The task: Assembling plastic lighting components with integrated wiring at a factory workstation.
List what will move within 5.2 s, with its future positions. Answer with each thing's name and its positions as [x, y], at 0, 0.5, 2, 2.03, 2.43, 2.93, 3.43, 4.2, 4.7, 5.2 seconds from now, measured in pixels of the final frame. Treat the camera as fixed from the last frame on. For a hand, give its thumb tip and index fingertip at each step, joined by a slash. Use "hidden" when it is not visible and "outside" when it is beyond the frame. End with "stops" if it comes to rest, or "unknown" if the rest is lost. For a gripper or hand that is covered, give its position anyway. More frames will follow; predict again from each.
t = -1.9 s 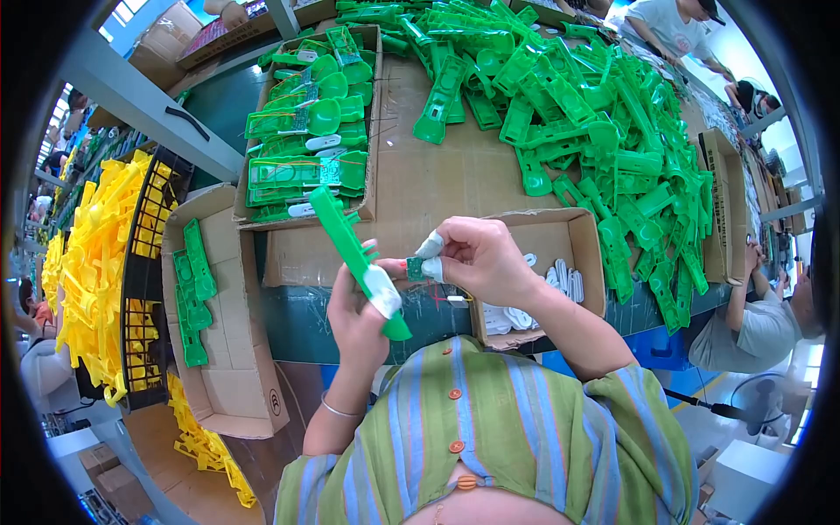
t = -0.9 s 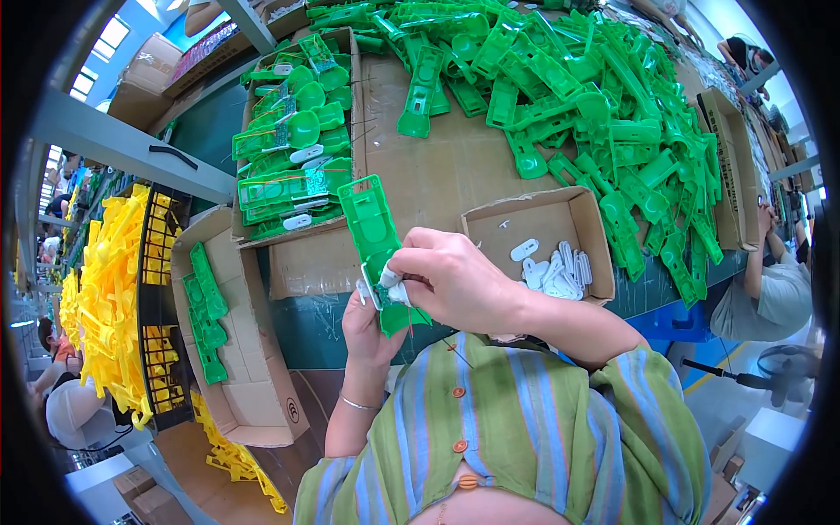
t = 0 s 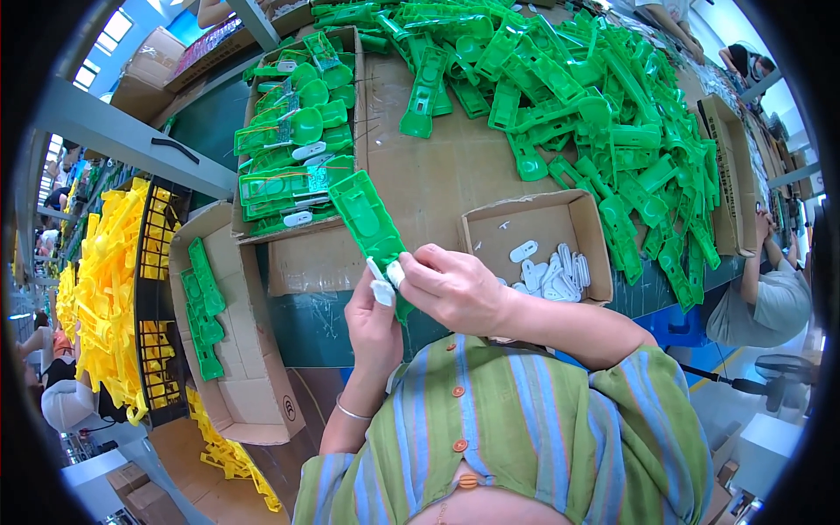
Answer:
green plastic lamp housing: [375, 239] [389, 247] [384, 238] [396, 238] [417, 254] [408, 279] [432, 253] [292, 188] stops
small wired circuit board: [391, 276] [398, 286] [405, 283] [413, 289] [430, 299] [412, 325] [437, 298] hidden hidden hidden
left hand: [380, 282]/[383, 251] [405, 299]/[399, 268] [426, 285]/[397, 254] [428, 288]/[400, 256] [431, 298]/[408, 242] [431, 334]/[425, 264] [446, 311]/[445, 254] [394, 255]/[392, 222] [443, 271]/[423, 229] outside
right hand: [423, 296]/[409, 281] [424, 297]/[419, 259] [423, 289]/[423, 254] [424, 289]/[422, 256] [438, 231]/[433, 195] [437, 218]/[428, 180] [467, 217]/[453, 180] [607, 247]/[618, 226] [591, 267]/[604, 249] [619, 270]/[638, 268]

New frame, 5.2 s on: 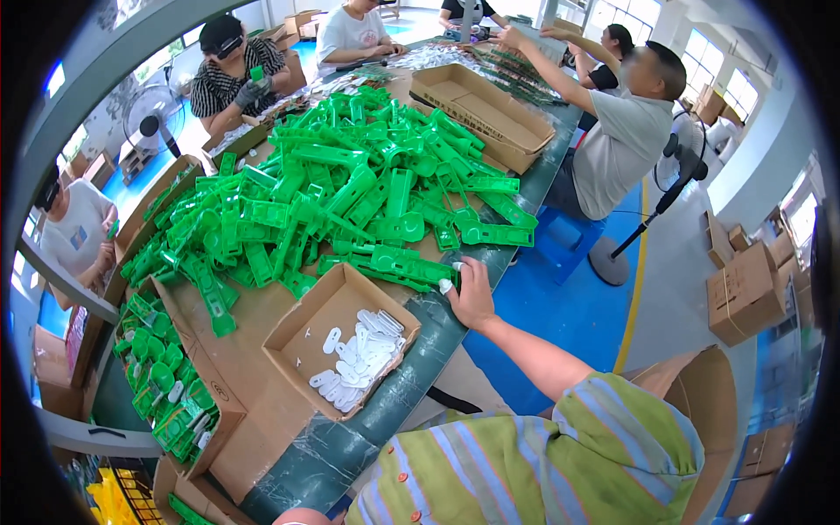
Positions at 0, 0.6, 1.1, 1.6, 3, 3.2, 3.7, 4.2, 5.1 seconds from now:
bundle of circuit board strips with wires and white tabs: hidden hidden [371, 76] [371, 76] [358, 81] [352, 61] [344, 22] [328, 79] [314, 197]
right hand: [447, 282]/[460, 265] [456, 299]/[463, 280] [443, 158]/[447, 142] [369, 90]/[372, 88] [366, 83]/[372, 79] [357, 63]/[360, 59] [337, 13]/[334, 7] [340, 68]/[336, 41] [354, 164]/[318, 125]

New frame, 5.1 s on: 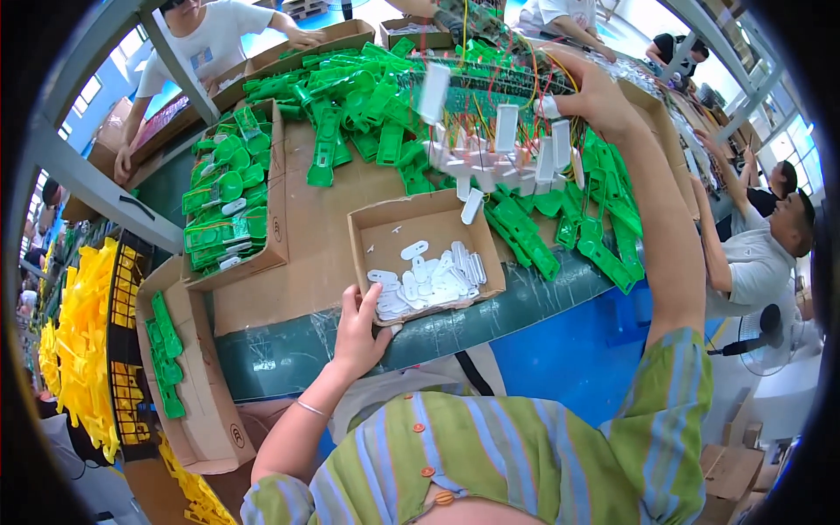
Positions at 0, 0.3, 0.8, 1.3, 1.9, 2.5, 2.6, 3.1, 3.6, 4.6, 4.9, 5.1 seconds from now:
bundle of circuit board strips with wires and white tabs: [492, 112] [471, 133] [477, 179] stops
circuit board strip with wired white tabs: hidden hidden hidden [458, 138] [364, 295] [328, 374] [310, 391] [318, 303] [309, 280] [297, 284] [299, 292] [291, 293]
left hand: [384, 331]/[379, 286] [383, 338]/[378, 300] [366, 326]/[359, 288] [404, 165]/[401, 124] [339, 313]/[344, 288] [301, 398]/[309, 384] [285, 416]/[285, 395] [300, 312]/[302, 301] [293, 294]/[291, 278] [273, 301]/[279, 278] [276, 312]/[286, 287] [269, 313]/[272, 293]
right hand: [541, 110]/[524, 57] [532, 122]/[515, 81] [517, 130]/[512, 119] [512, 138]/[518, 129] [431, 290]/[411, 287] [385, 364]/[359, 367] [374, 380]/[347, 383] [348, 305]/[333, 294] [327, 277]/[326, 257] [320, 292]/[296, 261] [331, 281]/[314, 277] [327, 284]/[308, 275]

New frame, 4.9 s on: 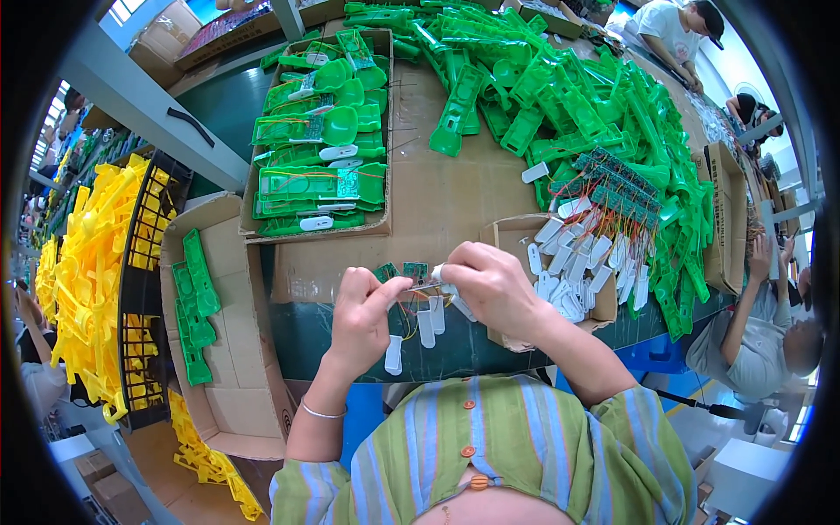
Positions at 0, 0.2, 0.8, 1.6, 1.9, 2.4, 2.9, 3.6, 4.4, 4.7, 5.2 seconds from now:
circuit board strip with wired white tabs: [423, 286] [417, 288] [410, 269] [421, 273] hidden hidden hidden hidden hidden hidden hidden
circuit board strip with wired white tabs: hidden hidden hidden [609, 209] [599, 228] [476, 305] [389, 274] [382, 272] [437, 293] [432, 319] [416, 311]
left hand: [380, 300]/[407, 277] [377, 304]/[392, 284] [383, 277]/[385, 251] [394, 270]/[401, 249] [498, 272]/[514, 235] [438, 329]/[446, 298] [369, 286]/[369, 275] [358, 274]/[357, 260] [402, 305]/[423, 284] [417, 343]/[421, 324] [389, 317]/[390, 307]
right hand: [460, 281]/[446, 274] [457, 284]/[442, 271] [438, 273]/[435, 261] [632, 223]/[637, 213] [638, 235]/[647, 236] [507, 313]/[505, 306] [417, 274]/[413, 265] [409, 272]/[399, 257] [460, 292]/[459, 275] [463, 305]/[469, 296] [451, 304]/[444, 300]

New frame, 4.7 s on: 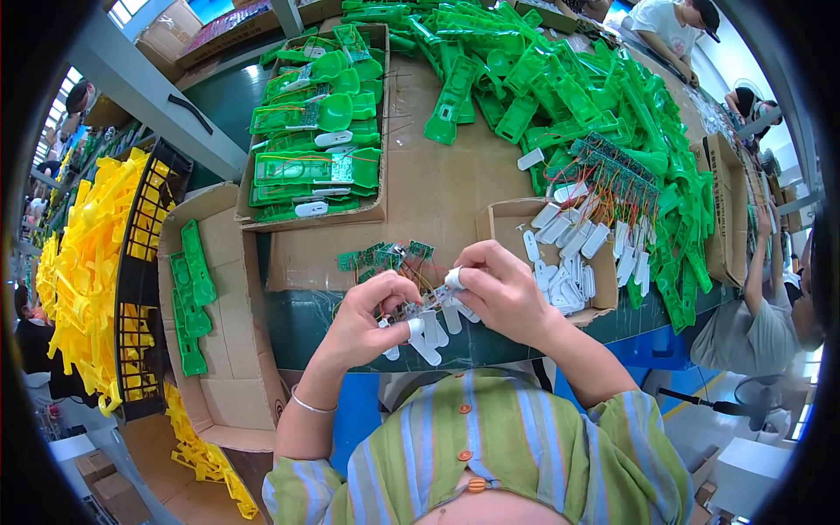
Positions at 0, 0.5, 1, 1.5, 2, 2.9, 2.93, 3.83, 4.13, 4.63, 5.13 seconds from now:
circuit board strip with wired white tabs: [427, 303] [410, 295] [404, 268] [387, 258] hidden hidden hidden hidden hidden hidden hidden
circuit board strip with wired white tabs: hidden hidden hidden [618, 174] [615, 167] [592, 272] [580, 290] [395, 254] [410, 271] [416, 279] [414, 264]
left hand: [412, 329]/[415, 308] [382, 303]/[383, 291] [388, 270]/[387, 252] [377, 264]/[382, 253] [441, 252]/[453, 223] [543, 294]/[601, 260] [528, 310]/[588, 278] [376, 259]/[369, 234] [388, 276]/[395, 262] [391, 290]/[403, 263] [399, 273]/[399, 251]
right hand: [459, 289]/[464, 278] [446, 289]/[439, 284] [434, 271]/[428, 262] [407, 274]/[406, 262] [650, 181]/[653, 174] [616, 280]/[619, 264] [612, 287]/[616, 271] [421, 265]/[420, 247] [437, 270]/[427, 239] [456, 278]/[452, 268] [442, 267]/[436, 260]

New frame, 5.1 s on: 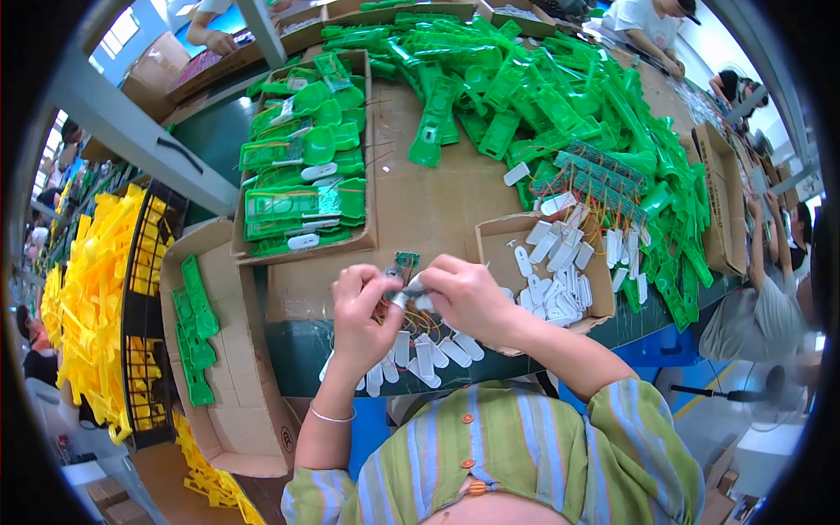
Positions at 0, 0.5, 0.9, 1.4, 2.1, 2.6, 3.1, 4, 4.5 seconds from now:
circuit board strip with wired white tabs: [404, 291] [386, 284] [389, 287] hidden hidden hidden hidden hidden hidden
circuit board strip with wired white tabs: hidden [598, 194] [582, 187] [573, 253] [392, 365] [388, 278] [395, 275] [405, 288] [400, 303]
left hand: [391, 301]/[388, 280] [378, 295]/[375, 293] [352, 296]/[348, 283] [542, 280]/[571, 244] [352, 407]/[360, 380] [365, 288]/[366, 278] [369, 288]/[375, 275] [362, 298]/[370, 293] [367, 320]/[372, 305]
right hand: [432, 291]/[425, 285] [401, 298]/[399, 287] [583, 208]/[587, 191] [617, 260]/[628, 257] [469, 356]/[445, 355] [417, 282]/[413, 274] [407, 285]/[406, 264] [442, 283]/[430, 265] [442, 295]/[431, 288]

